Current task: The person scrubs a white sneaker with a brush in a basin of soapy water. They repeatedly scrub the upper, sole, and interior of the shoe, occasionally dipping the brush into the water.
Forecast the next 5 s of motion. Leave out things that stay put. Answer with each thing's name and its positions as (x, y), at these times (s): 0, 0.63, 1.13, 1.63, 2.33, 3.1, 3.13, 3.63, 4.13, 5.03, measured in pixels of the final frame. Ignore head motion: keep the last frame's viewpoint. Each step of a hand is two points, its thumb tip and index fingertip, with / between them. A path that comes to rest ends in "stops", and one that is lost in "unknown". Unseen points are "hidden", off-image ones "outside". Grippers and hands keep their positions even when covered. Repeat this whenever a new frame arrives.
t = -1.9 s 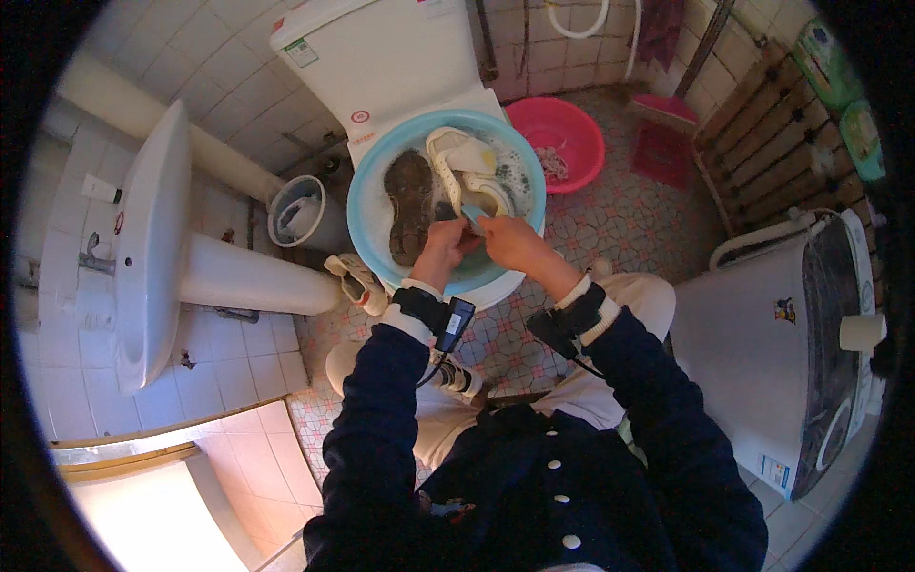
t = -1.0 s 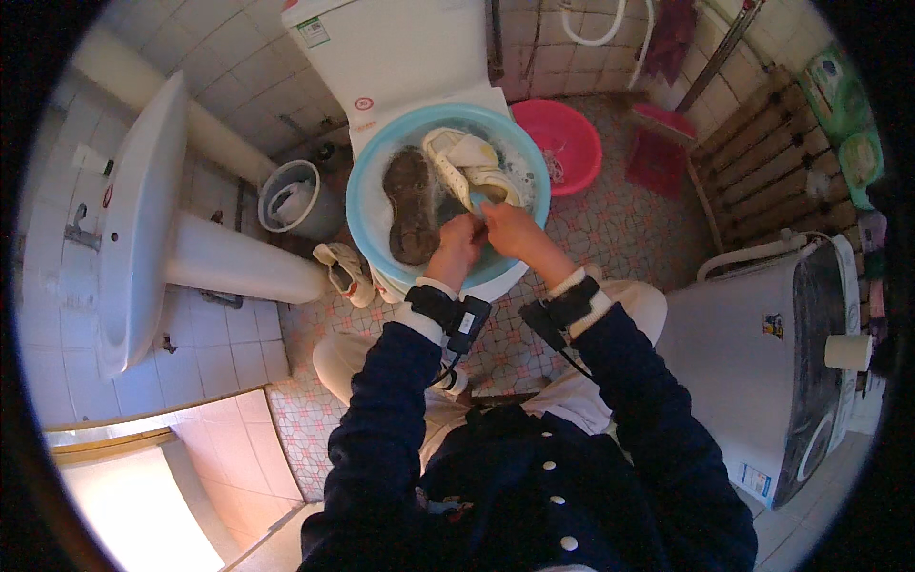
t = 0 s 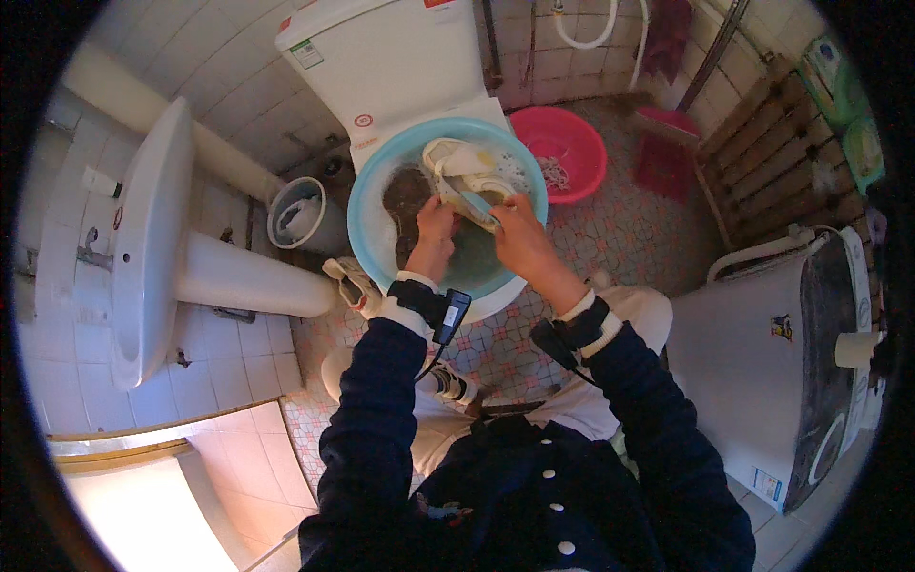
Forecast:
white and yellow sneaker: (469, 174) (467, 185) (469, 189) (471, 190) (474, 192) (475, 187) (473, 186) (477, 203) (478, 210) (465, 206)
light blue scrub brush: (479, 206) (458, 213) (454, 207) (445, 209) (451, 208) (457, 208) (456, 205) (488, 193) (490, 208) (473, 162)
left hand: (453, 203)/(454, 195) (451, 210)/(452, 202) (451, 216)/(454, 202) (442, 212)/(454, 207) (449, 216)/(459, 209) (451, 215)/(459, 206) (451, 214)/(458, 205) (453, 185)/(448, 158) (462, 173)/(461, 165) (455, 160)/(463, 155)
right hand: (499, 232)/(492, 211) (473, 240)/(466, 224) (461, 235)/(462, 222) (456, 234)/(451, 218) (459, 239)/(455, 223) (468, 231)/(469, 221) (472, 230)/(473, 220) (507, 224)/(497, 210) (511, 240)/(497, 213) (485, 205)/(478, 174)

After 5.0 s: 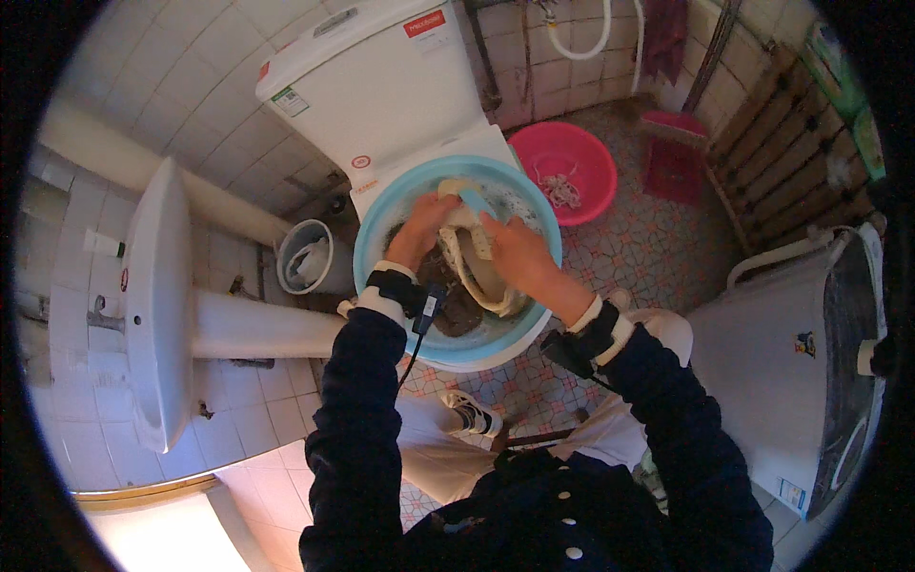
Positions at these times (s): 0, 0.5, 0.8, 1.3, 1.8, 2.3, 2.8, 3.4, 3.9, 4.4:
white and yellow sneaker: (473, 250) (466, 264) (465, 267) (471, 267) (476, 263) (479, 261) (479, 266) (488, 258) stops
light blue scrub brush: (478, 204) (468, 221) (467, 216) (470, 225) (469, 213) (461, 206) (464, 222) (464, 206) (469, 201) (454, 208)
left hand: (458, 202)/(466, 195) (455, 211)/(462, 203) (453, 215)/(459, 207) (456, 214)/(460, 211) (454, 212)/(459, 204) (451, 217)/(457, 212) (452, 219)/(458, 211) (461, 213)/(465, 206) (460, 210)/(466, 202) (459, 216)/(462, 211)
right hand: (494, 249)/(483, 216) (477, 253)/(474, 228) (475, 254)/(473, 230) (477, 253)/(472, 233) (481, 247)/(474, 229) (479, 251)/(468, 219) (489, 259)/(471, 233) (490, 227)/(471, 210) (501, 222)/(481, 203) (481, 229)/(463, 208)

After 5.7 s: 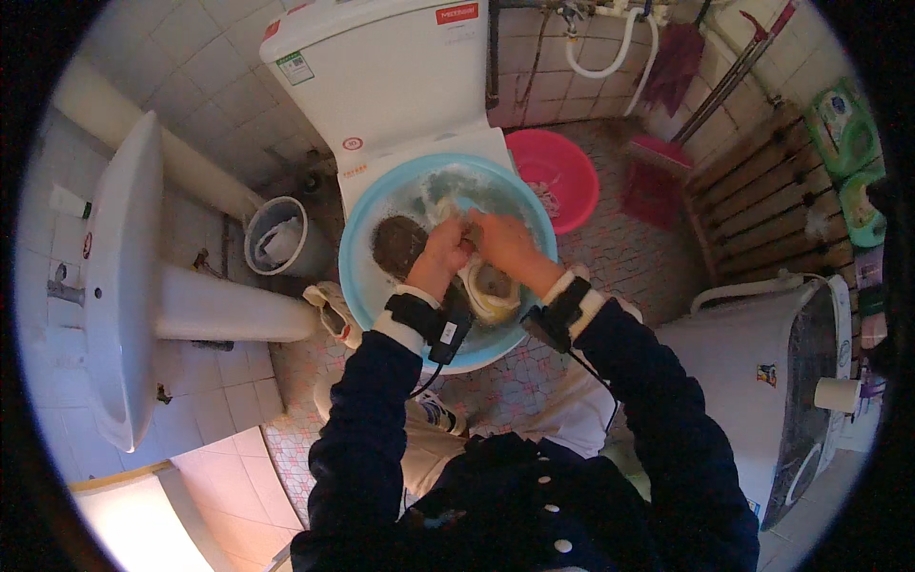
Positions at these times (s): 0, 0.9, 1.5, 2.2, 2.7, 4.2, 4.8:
white and yellow sneaker: (479, 267) (479, 276) (475, 281) (477, 287) (480, 291) (485, 274) (496, 277)
light blue scrub brush: (467, 207) (479, 201) (473, 211) (478, 227) (475, 222) (498, 193) (492, 231)
left hand: (459, 213)/(466, 211) (461, 219)/(467, 214) (461, 221)/(473, 216) (465, 225)/(471, 221) (462, 231)/(473, 228) (477, 243)/(476, 235) (481, 237)/(485, 235)
right hand: (482, 240)/(472, 217) (488, 234)/(482, 215) (483, 240)/(480, 226) (491, 258)/(488, 242) (488, 254)/(479, 231) (505, 223)/(500, 200) (514, 264)/(500, 238)

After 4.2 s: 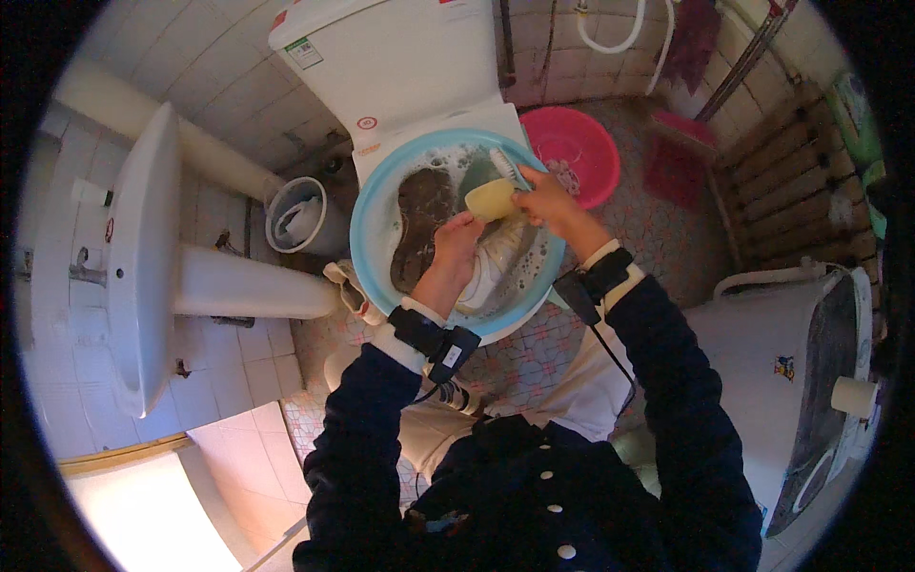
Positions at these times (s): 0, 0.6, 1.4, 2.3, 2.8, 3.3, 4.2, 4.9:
light blue scrub brush: (508, 169) (499, 206) (499, 209) (499, 211) (497, 212) (495, 207) (500, 203) (493, 206)
left hand: (484, 219)/(483, 211) (491, 213)/(495, 211) (493, 218)/(499, 220) (489, 219)/(498, 214) (492, 219)/(501, 216) stops
right hand: (513, 199)/(510, 176) (520, 240)/(507, 213) (517, 234)/(512, 222) (521, 233)/(508, 217) (519, 234)/(505, 216) (518, 233)/(506, 213) (525, 229)/(509, 205) (516, 229)/(501, 209)

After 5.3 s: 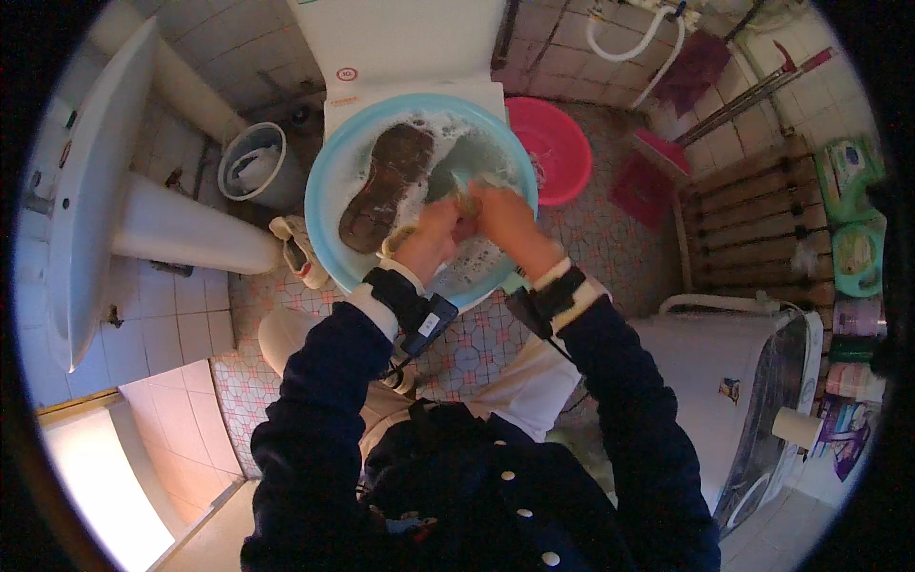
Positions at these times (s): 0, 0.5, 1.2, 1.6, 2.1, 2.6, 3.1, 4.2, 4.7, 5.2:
white and yellow sneaker: (460, 223) (458, 221) (459, 225) (457, 226) (456, 220) (458, 222) (455, 219) (426, 236) (424, 235) (444, 236)
light blue scrub brush: (462, 182) (467, 176) (461, 185) (461, 185) (481, 160) (500, 156) (474, 165) (466, 194) (461, 192) (470, 166)
left hand: (462, 197)/(473, 197) (453, 197)/(462, 197) (455, 200)/(467, 199) (457, 203)/(468, 199) (461, 205)/(468, 194) (460, 201)/(463, 190) (460, 193)/(469, 182) (458, 205)/(468, 203) (451, 205)/(465, 201) (441, 200)/(447, 193)
right hand: (481, 209)/(470, 183) (482, 207)/(473, 188) (481, 214)/(471, 190) (482, 209)/(466, 186) (501, 185)/(493, 160) (517, 174)/(513, 154) (505, 200)/(489, 173) (480, 222)/(469, 200) (482, 218)/(469, 195) (484, 202)/(484, 164)

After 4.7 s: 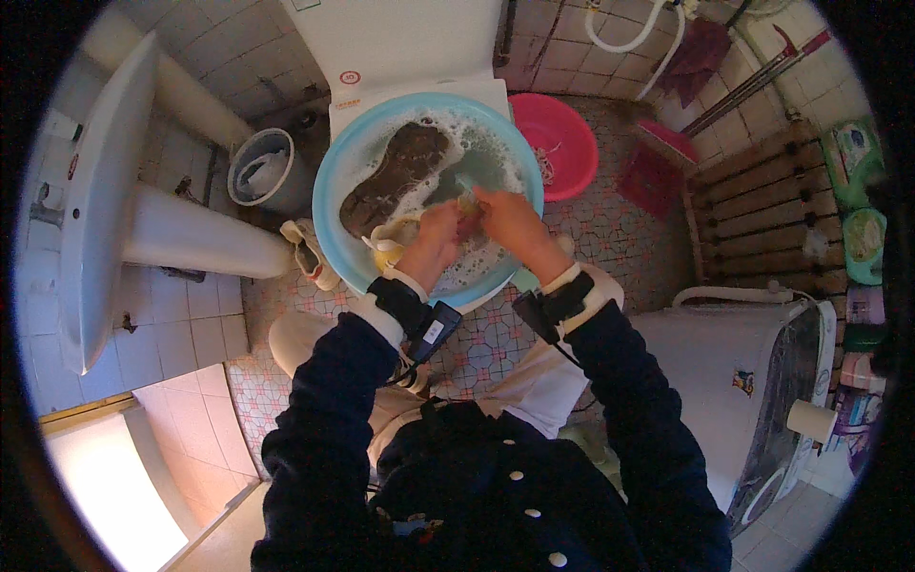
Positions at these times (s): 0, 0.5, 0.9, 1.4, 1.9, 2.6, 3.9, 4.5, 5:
white and yellow sneaker: (432, 233) (451, 233) (444, 234) (444, 233) (431, 234) (439, 233) (448, 227) (448, 212) (444, 205)
light blue scrub brush: (467, 189) (475, 162) (477, 167) (457, 199) (445, 224) (460, 210) (449, 225) (444, 220) (431, 228)
left hand: (458, 202)/(472, 198) (447, 197)/(453, 190) (418, 231)/(421, 219) (406, 217)/(399, 208) (394, 230)/(394, 230) (416, 213)/(424, 203) (416, 224)/(425, 215) (414, 226)/(422, 221) (413, 242)/(408, 214)
right hand: (489, 214)/(476, 191) (490, 198)/(489, 160) (489, 201)/(494, 152) (484, 227)/(476, 209) (475, 239)/(468, 231) (480, 228)/(473, 209) (480, 244)/(466, 231) (478, 213)/(456, 208) (458, 217)/(446, 216)

